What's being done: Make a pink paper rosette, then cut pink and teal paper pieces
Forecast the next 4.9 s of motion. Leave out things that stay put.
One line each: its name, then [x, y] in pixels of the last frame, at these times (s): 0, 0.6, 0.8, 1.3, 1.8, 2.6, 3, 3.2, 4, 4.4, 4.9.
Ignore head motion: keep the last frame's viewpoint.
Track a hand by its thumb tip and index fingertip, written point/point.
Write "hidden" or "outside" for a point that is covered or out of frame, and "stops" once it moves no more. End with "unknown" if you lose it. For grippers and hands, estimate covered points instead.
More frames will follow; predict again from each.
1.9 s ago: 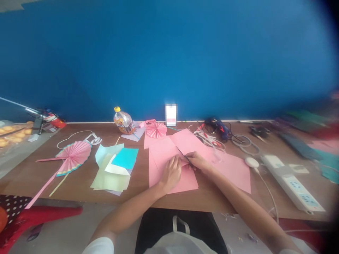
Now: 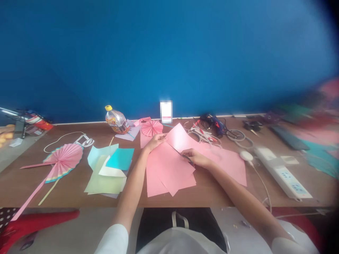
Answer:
left hand: [168, 139]/[169, 138] [166, 139]/[168, 134] [167, 139]/[168, 134] [166, 139]/[167, 135] [166, 139]/[167, 136] [166, 140]/[166, 136] [165, 142]/[166, 138] [167, 144]/[169, 139] [170, 147]/[173, 140] stops

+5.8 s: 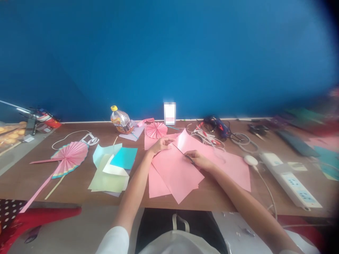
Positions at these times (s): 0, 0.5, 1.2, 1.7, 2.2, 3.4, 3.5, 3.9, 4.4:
scissors: [186, 156] [185, 156] [184, 155] [187, 154] [201, 138] [199, 140] [199, 140] [213, 134] [226, 136]
pink paper sheet: [178, 169] [177, 169] [176, 171] [177, 167] [176, 168] [176, 170] [176, 169] [178, 160] [177, 153]
pink paper rectangle: hidden hidden hidden hidden [191, 145] [191, 153] [191, 152] [196, 138] [208, 136]
left hand: [172, 149]/[175, 141] [172, 149]/[176, 141] [172, 151]/[177, 142] [171, 147]/[174, 137] [169, 149]/[174, 141] [167, 148]/[174, 142] [167, 148]/[174, 141] [169, 143]/[170, 133] [167, 139]/[166, 133]
right hand: [183, 158]/[184, 161] [183, 159]/[184, 160] [182, 157]/[183, 160] [187, 156]/[187, 156] [200, 144]/[200, 137] [199, 146]/[197, 139] [199, 146]/[198, 138] [212, 140]/[215, 134] [220, 140]/[226, 134]

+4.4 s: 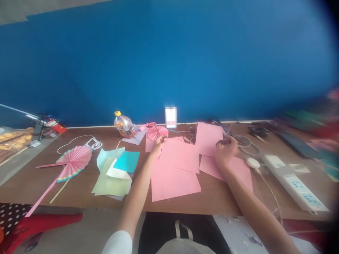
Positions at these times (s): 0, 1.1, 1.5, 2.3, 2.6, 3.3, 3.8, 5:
scissors: [226, 138] [199, 138] [205, 137] [187, 146] [188, 149] [192, 143] [187, 146] [188, 146]
pink paper sheet: [179, 156] [180, 158] [181, 158] [172, 168] [176, 168] [182, 170] [184, 174] [184, 174]
pink paper rectangle: [209, 139] [222, 146] stops
teal paper square: [127, 162] [127, 162] [127, 162] [127, 162] [127, 162] [127, 162] [122, 161] [138, 153]
light green paper sheets: [112, 181] [112, 181] [112, 181] [112, 181] [112, 181] [112, 181] [112, 181] [125, 180]
left hand: [168, 142]/[168, 137] [170, 142]/[171, 141] [170, 142]/[171, 141] [168, 154]/[169, 149] [171, 152]/[173, 143] [186, 154]/[188, 143] [144, 153]/[137, 149] [122, 160]/[117, 156]
right hand: [220, 142]/[227, 136] [201, 144]/[201, 137] [204, 142]/[206, 136] [188, 151]/[189, 144] [188, 152]/[186, 145] [195, 148]/[194, 143] [191, 150]/[188, 144] [192, 149]/[190, 145]

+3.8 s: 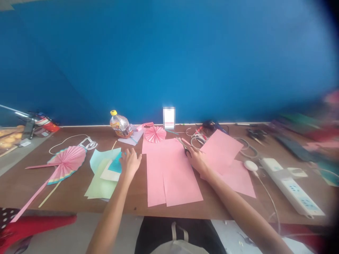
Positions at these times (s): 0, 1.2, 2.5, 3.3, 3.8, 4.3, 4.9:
pale blue paper sheet: [101, 157] [104, 160] [165, 142] [173, 151] [174, 150] [173, 169] [169, 165]
teal paper square: [118, 164] [134, 156] stops
light green paper sheets: [103, 184] [120, 184] [114, 178] stops
left hand: [141, 155]/[134, 151] [117, 162]/[112, 158] [158, 143]/[157, 140] [167, 150]/[167, 151] [159, 149]/[157, 144] [176, 158]/[175, 144] [164, 148]/[161, 149]
right hand: [190, 152]/[186, 146] [190, 152]/[188, 147] [192, 150]/[188, 148] [183, 152]/[189, 140] [190, 150]/[193, 138] [182, 157]/[182, 142] [192, 151]/[189, 147]

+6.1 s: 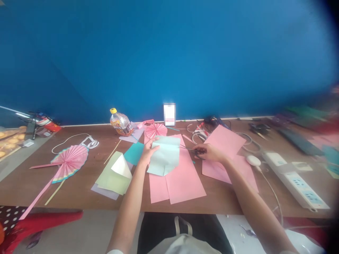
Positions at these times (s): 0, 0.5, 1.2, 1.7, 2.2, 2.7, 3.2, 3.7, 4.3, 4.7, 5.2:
right hand: [197, 156]/[193, 152] [197, 158]/[193, 154] [196, 160]/[192, 157] stops

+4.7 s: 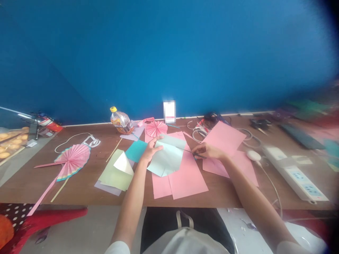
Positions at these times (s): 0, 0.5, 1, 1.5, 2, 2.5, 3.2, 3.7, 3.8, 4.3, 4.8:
right hand: [196, 157]/[191, 155] [195, 157]/[191, 155] [195, 157]/[191, 155] [194, 157]/[191, 155] [193, 157]/[190, 155] [193, 157]/[189, 154] [193, 157]/[190, 155] [192, 157]/[187, 151] [192, 157]/[187, 152] [192, 156]/[193, 152] [191, 158]/[186, 145]

